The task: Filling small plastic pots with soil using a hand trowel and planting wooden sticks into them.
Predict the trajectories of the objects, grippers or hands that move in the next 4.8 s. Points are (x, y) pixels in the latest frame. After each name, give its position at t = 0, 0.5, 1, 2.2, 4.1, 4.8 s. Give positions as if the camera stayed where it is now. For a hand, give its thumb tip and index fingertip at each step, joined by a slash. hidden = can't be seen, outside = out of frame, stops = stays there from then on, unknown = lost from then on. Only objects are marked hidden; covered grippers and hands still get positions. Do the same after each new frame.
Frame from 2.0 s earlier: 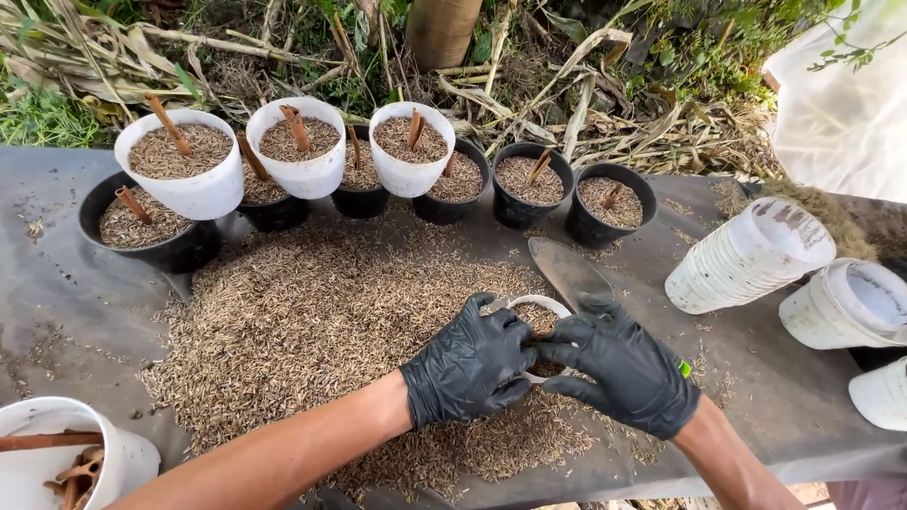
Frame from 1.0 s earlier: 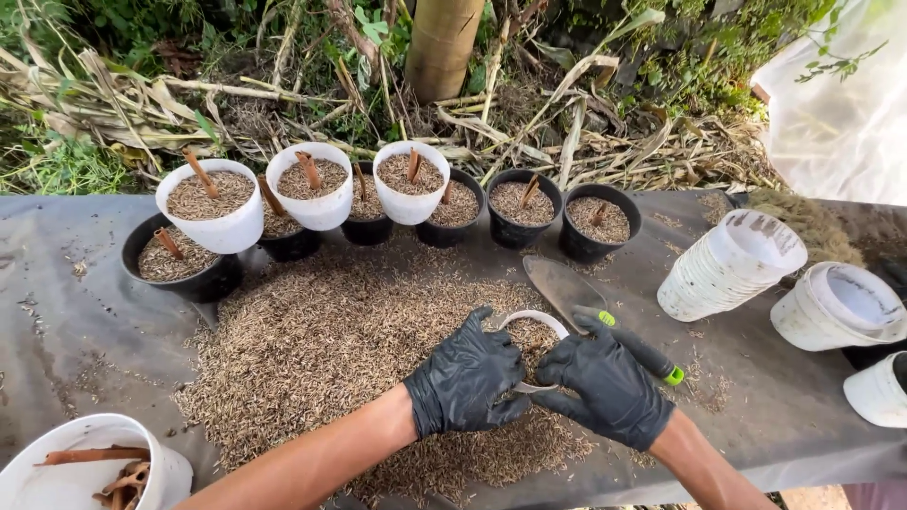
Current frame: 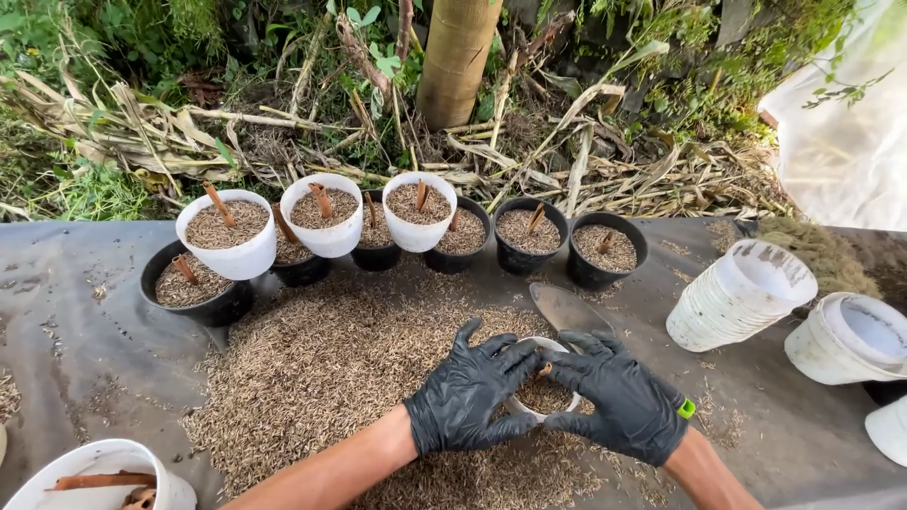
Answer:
left hand: (530, 420)/(547, 371) (535, 436)/(554, 368) (480, 333)/(539, 334) (521, 416)/(512, 419) (536, 425)/(526, 414) (482, 343)/(530, 340)
right hand: (539, 424)/(523, 363) (533, 428)/(519, 368) (543, 427)/(549, 379) (536, 424)/(556, 417) (546, 429)/(535, 402) (547, 429)/(531, 369)

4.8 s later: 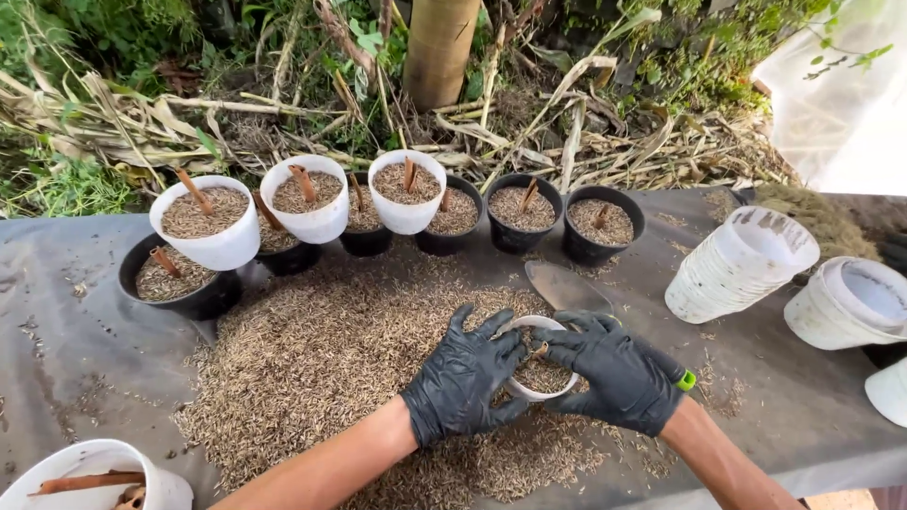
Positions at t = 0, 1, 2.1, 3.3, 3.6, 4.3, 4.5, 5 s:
left hand: (473, 326)/(523, 320) (528, 412)/(535, 333) (495, 375)/(497, 355) (527, 409)/(540, 344) (483, 337)/(534, 330) (526, 411)/(551, 363) (529, 416)/(553, 365) (504, 381)/(501, 362)
right hand: (542, 409)/(525, 349) (548, 408)/(529, 334) (564, 348)/(571, 342) (567, 368)/(550, 375) (568, 370)/(551, 379) (557, 373)/(543, 375) (563, 369)/(537, 372) (567, 355)/(556, 350)

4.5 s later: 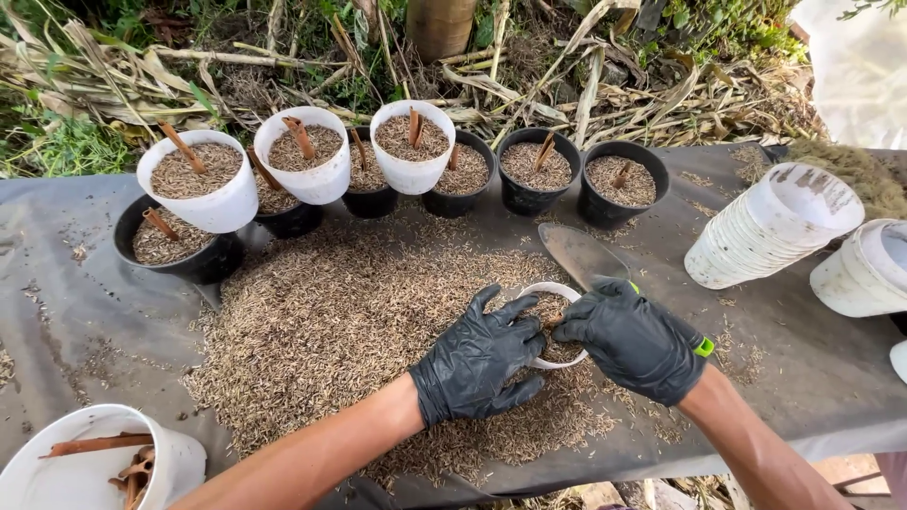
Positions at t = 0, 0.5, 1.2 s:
left hand: (543, 386)/(569, 335) (517, 351)/(514, 331) (430, 183)/(416, 174)
right hand: (578, 337)/(551, 340) (584, 323)/(572, 318) (541, 209)/(551, 213)

